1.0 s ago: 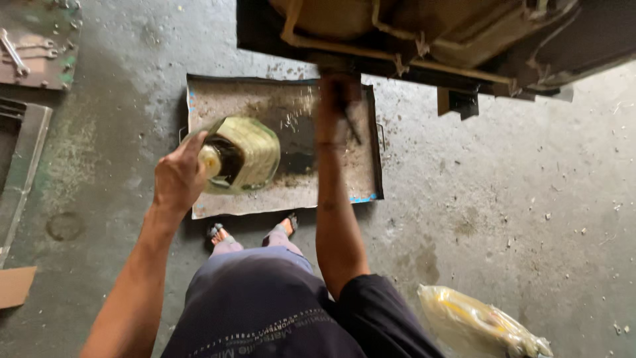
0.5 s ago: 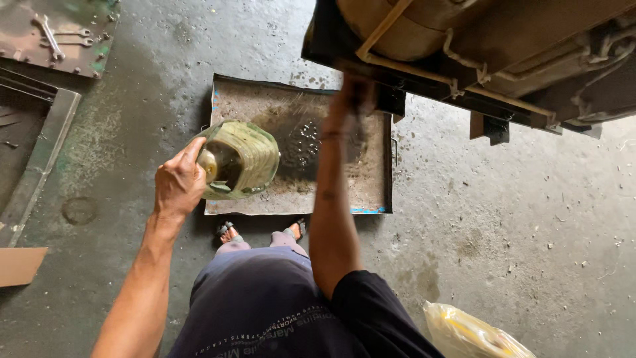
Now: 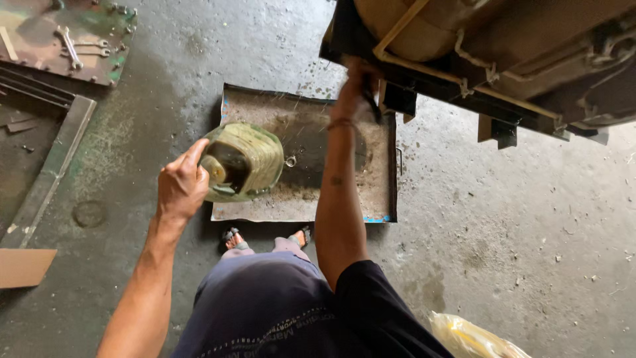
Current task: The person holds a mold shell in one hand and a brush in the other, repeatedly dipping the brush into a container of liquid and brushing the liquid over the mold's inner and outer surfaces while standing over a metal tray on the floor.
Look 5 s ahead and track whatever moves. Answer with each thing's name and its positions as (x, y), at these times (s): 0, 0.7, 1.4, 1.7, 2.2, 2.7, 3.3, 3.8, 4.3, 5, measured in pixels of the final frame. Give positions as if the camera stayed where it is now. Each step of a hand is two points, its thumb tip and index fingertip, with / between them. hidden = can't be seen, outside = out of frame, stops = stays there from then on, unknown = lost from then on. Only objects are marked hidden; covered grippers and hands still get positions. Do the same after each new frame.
cut-open translucent plastic jug: (241, 162) (288, 170) (310, 171) (301, 174) (295, 176) (282, 173) (302, 176) (298, 176) (303, 173) (311, 174)
black-handled paintbrush: (368, 95) (274, 167) (444, 122) (430, 112) (401, 120) (430, 131) (428, 124) (421, 117) (387, 151) (336, 188)
left hand: (198, 168)/(204, 139) (261, 176)/(272, 151) (281, 171)/(290, 146) (266, 174)/(276, 152) (259, 177)/(267, 154) (247, 175)/(256, 151) (268, 174)/(279, 152) (268, 176)/(276, 154) (268, 173)/(277, 149) (285, 175)/(295, 153)
right hand: (352, 56)/(354, 62) (265, 174)/(265, 161) (445, 91)/(434, 83) (428, 87)/(423, 82) (395, 98)/(395, 102) (418, 110)/(419, 118) (416, 113)/(417, 121) (409, 104)/(413, 111) (376, 128)/(382, 134) (327, 195)/(332, 183)

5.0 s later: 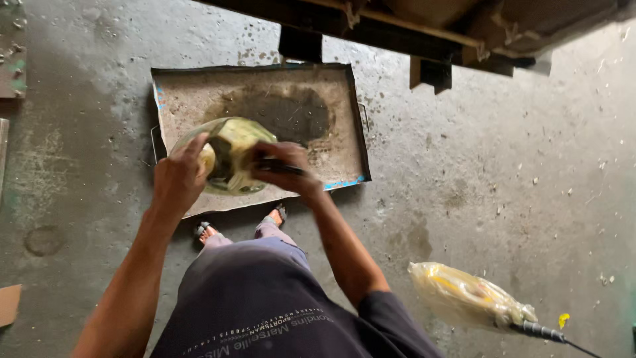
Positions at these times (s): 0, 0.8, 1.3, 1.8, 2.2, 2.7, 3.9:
cut-open translucent plastic jug: (231, 155) (248, 153) (230, 155) (202, 127) (204, 112) (215, 122) (186, 71)
black-handled paintbrush: (266, 164) (348, 73) (346, 74) (329, 99) (219, 128) (262, 131) (241, 61)
left hand: (201, 161)/(204, 135) (215, 156)/(220, 130) (189, 165)/(190, 139) (154, 126)/(163, 99) (171, 108)/(193, 85) (179, 107)/(189, 83) (170, 30)/outside
right hand: (257, 173)/(261, 159) (337, 54)/(337, 55) (331, 62)/(335, 65) (314, 76)/(321, 80) (203, 138)/(216, 120) (243, 128)/(245, 118) (229, 46)/(240, 42)

